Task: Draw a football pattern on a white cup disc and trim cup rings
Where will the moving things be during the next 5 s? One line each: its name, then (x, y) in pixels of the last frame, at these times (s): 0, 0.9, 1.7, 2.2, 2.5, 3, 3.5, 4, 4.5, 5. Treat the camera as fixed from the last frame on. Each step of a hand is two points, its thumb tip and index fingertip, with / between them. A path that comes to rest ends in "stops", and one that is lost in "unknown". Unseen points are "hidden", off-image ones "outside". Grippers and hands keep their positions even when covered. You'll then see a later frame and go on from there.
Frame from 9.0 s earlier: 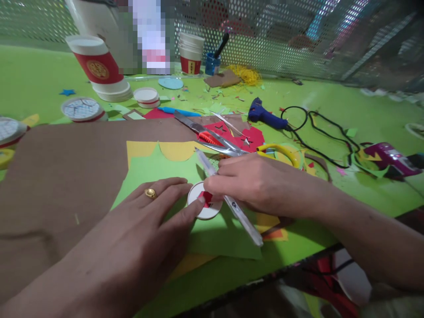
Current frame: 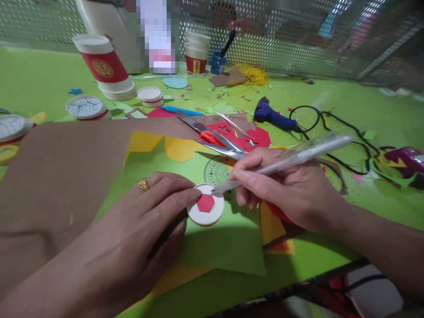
white paper cup disc: (205, 205) (203, 204) (192, 200) (184, 190) (185, 189) (185, 189) (197, 198) (197, 202) (198, 205) (191, 202)
small red paper hexagon: (206, 203) (204, 202) (191, 200) (193, 189) (201, 208) stops
clear white pen: (284, 163) (248, 208) (255, 181) (256, 181) (258, 180) (267, 187) (260, 190) (258, 190) (252, 184) (258, 189)
left hand: (181, 215)/(205, 199) (199, 231)/(204, 185) (169, 212)/(217, 179) (175, 202)/(185, 165) (155, 214)/(212, 183) (191, 207)/(184, 162) (197, 218)/(192, 161) (203, 219)/(196, 171) (199, 220)/(206, 186) (202, 222)/(183, 197)
right hand: (233, 181)/(234, 188) (217, 221)/(204, 200) (220, 185)/(219, 173) (224, 183)/(220, 174) (224, 182)/(220, 172) (231, 184)/(220, 176) (221, 202)/(216, 186) (218, 210)/(219, 188) (219, 203)/(216, 184) (225, 195)/(216, 184)

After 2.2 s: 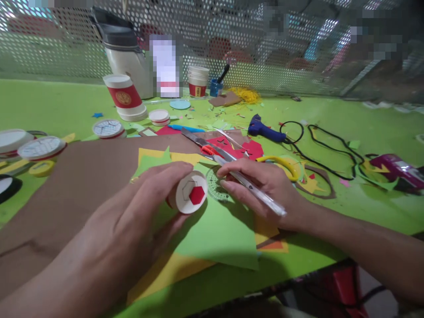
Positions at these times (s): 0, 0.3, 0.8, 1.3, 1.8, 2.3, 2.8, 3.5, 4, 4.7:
white paper cup disc: (191, 193) (191, 193) (191, 193) (201, 199) (201, 202) (202, 206) (196, 206) (187, 198) (189, 195) (193, 199)
small red paper hexagon: (197, 195) (205, 212) stops
clear white pen: (248, 185) (250, 184) (257, 189) (251, 191) (250, 191) (246, 187) (250, 191) (267, 172) (238, 186) (293, 150)
left hand: (183, 203)/(191, 173) (168, 213)/(212, 184) (196, 208)/(190, 171) (201, 217)/(197, 169) (206, 218)/(199, 178) (203, 220)/(208, 190) (205, 224)/(189, 201) (192, 212)/(186, 188) (193, 209)/(186, 185) (192, 217)/(195, 179)
right hand: (223, 187)/(220, 180) (223, 186)/(220, 179) (228, 187)/(220, 181) (220, 202)/(216, 189) (218, 208)/(219, 190) (219, 204)/(216, 188) (223, 197)/(216, 188) (239, 167)/(230, 164) (229, 189)/(211, 182) (249, 159)/(252, 170)

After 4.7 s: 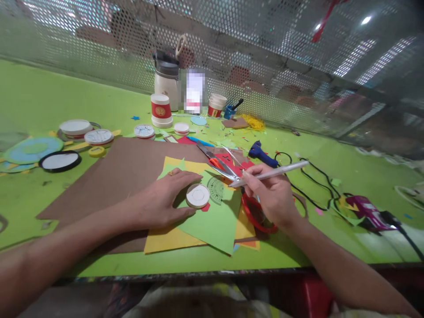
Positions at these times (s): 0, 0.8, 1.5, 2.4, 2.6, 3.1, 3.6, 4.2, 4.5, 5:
clear white pen: (270, 174) (253, 189) (249, 193) (251, 192) (251, 191) (248, 191) (251, 191) (245, 196) (247, 201) (246, 199)
left hand: (194, 208)/(201, 181) (194, 200)/(199, 174) (197, 202)/(201, 177) (196, 203)/(199, 177) (197, 203)/(200, 177) (197, 203)/(200, 176) (198, 207)/(198, 180) (202, 208)/(194, 188) stops
right hand: (242, 174)/(243, 182) (226, 186)/(228, 192) (229, 190)/(225, 186) (229, 188)/(230, 191) (229, 188)/(229, 190) (230, 189)/(227, 187) (228, 188)/(229, 186) (225, 192)/(219, 186) (225, 194)/(217, 188) (226, 196)/(217, 187)

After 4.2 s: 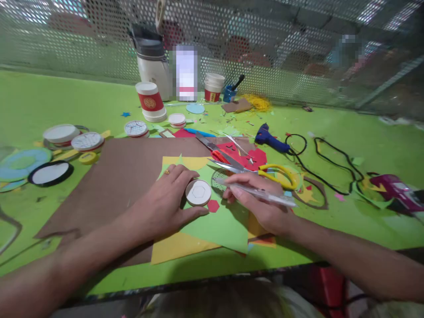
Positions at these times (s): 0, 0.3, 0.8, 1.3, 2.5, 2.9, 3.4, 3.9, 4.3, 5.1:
small red paper hexagon: (213, 206) (213, 206) (213, 206) (213, 207) (216, 209) (216, 210) (218, 210) (217, 210) (222, 199) (209, 201)
clear white pen: (255, 193) (258, 199) (258, 198) (229, 211) (264, 188) (233, 210) (235, 215) (231, 217) (242, 204) (234, 217)
left hand: (209, 207)/(197, 185) (204, 205)/(198, 183) (202, 204)/(197, 184) (200, 207)/(198, 182) (201, 207)/(204, 189) (201, 207)/(200, 187) (198, 206)/(200, 185) (200, 206)/(199, 186) (202, 207)/(198, 180) (214, 202)/(208, 214)
right hand: (231, 190)/(224, 184) (232, 193)/(222, 187) (233, 195)/(222, 187) (213, 212)/(211, 208) (236, 180)/(222, 182) (215, 216)/(212, 210) (218, 215)/(216, 218) (220, 212)/(215, 216) (233, 204)/(225, 205) (223, 222)/(214, 226)

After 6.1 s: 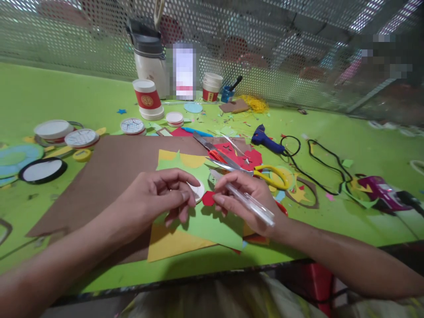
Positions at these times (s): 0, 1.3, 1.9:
left hand: (198, 194)/(200, 190) (208, 204)/(209, 196) (205, 206)/(202, 200)
right hand: (210, 204)/(217, 192) (210, 203)/(215, 191) (217, 195)/(217, 188)

